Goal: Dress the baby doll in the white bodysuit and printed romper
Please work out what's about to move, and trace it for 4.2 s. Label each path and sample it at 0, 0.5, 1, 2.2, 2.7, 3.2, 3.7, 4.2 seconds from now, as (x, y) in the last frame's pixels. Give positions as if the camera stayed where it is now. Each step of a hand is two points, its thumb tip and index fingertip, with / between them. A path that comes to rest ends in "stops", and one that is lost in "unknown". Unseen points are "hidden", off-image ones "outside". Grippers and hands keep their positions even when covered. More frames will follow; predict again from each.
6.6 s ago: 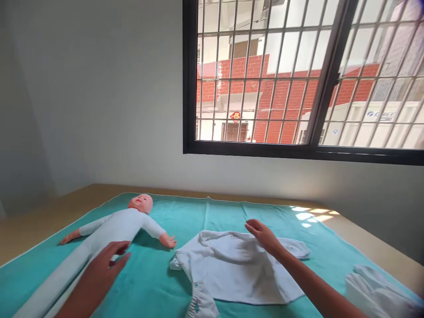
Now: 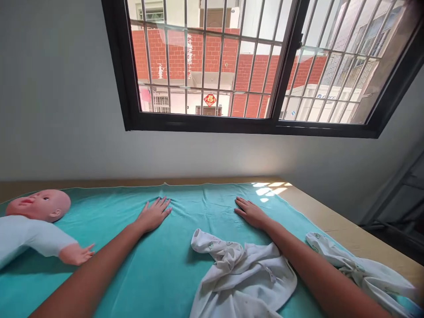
white long-sleeved baby top: (242, 278) (242, 278) (242, 278) outside outside outside outside outside
left hand: (171, 209)/(170, 201) (173, 192)/(170, 187) (170, 188)/(168, 184) outside unknown
right hand: (235, 210)/(234, 201) (239, 193)/(241, 188) (239, 193)/(241, 188) outside outside (202, 269)/(198, 272) (203, 249)/(187, 247) (336, 279)/(302, 252)

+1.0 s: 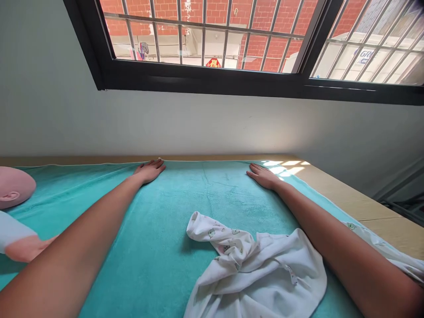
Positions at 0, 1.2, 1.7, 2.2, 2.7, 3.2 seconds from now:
white long-sleeved baby top: (255, 276) outside outside outside hidden hidden
left hand: (164, 166)/(163, 161) outside unknown

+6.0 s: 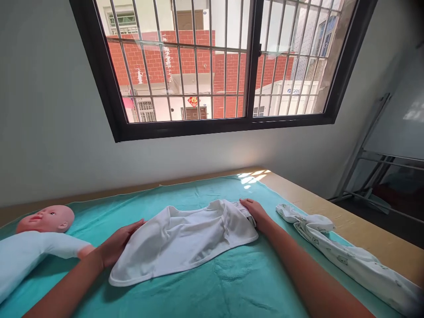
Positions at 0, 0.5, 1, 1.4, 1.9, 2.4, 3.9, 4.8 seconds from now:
white long-sleeved baby top: (189, 240) (190, 236) (189, 234) (191, 239) (196, 236) (199, 237) (196, 239) (201, 253)
left hand: (148, 222)/(157, 224) (149, 221)/(146, 226) (135, 246)/(126, 245) (140, 260)/(141, 256) (136, 258)/(141, 248) (137, 258)/(137, 246) (140, 274)/(150, 268) (142, 298)/(152, 296)
right hand: (239, 200)/(241, 206) (242, 201)/(237, 199) (187, 274)/(186, 253) (222, 265)/(205, 257) (245, 240)/(238, 245) (249, 247)/(249, 254) (249, 247)/(245, 254) (256, 253)/(258, 264)

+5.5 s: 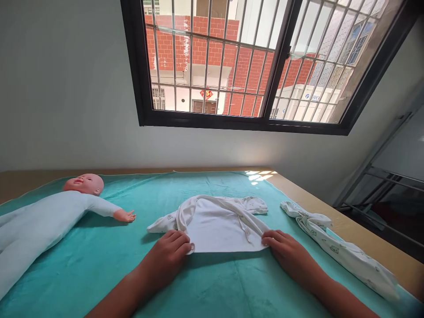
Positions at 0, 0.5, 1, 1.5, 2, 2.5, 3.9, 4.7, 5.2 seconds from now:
white long-sleeved baby top: (219, 226) (220, 236) (217, 238) (211, 237) (215, 236) stops
left hand: (186, 250)/(192, 253) (187, 260)/(183, 270) (164, 221)/(165, 219) (166, 221)/(163, 227) (170, 231)/(170, 226) (163, 217)/(159, 225) (154, 222)/(146, 226) (157, 222)/(161, 216) (159, 225)/(164, 214)
right hand: (273, 245)/(263, 247) (280, 254)/(273, 255) (206, 225)/(206, 214) (191, 218)/(194, 204) (192, 212)/(192, 202) (192, 211)/(193, 200) (185, 218)/(184, 207) (185, 218)/(184, 206) (185, 210)/(184, 205)

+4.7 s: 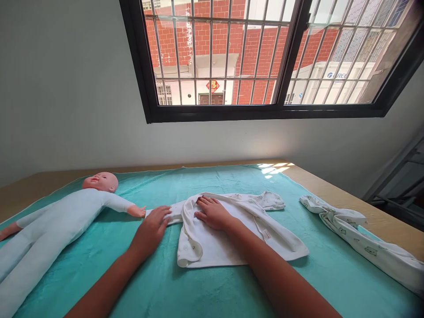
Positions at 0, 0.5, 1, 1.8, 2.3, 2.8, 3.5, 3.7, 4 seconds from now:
left hand: (167, 218)/(172, 212) (170, 221)/(174, 210) (168, 222)/(171, 225) (174, 227)/(175, 228) (177, 227)/(178, 222) (179, 232)/(185, 218) (174, 226)/(178, 214) stops
right hand: (195, 214)/(194, 202) (195, 206)/(194, 201) (191, 216)/(188, 215) (190, 219)/(189, 210) (195, 216)/(188, 221) (203, 211)/(193, 214) (213, 209)/(213, 197) (218, 208)/(216, 196) (223, 205)/(220, 195)

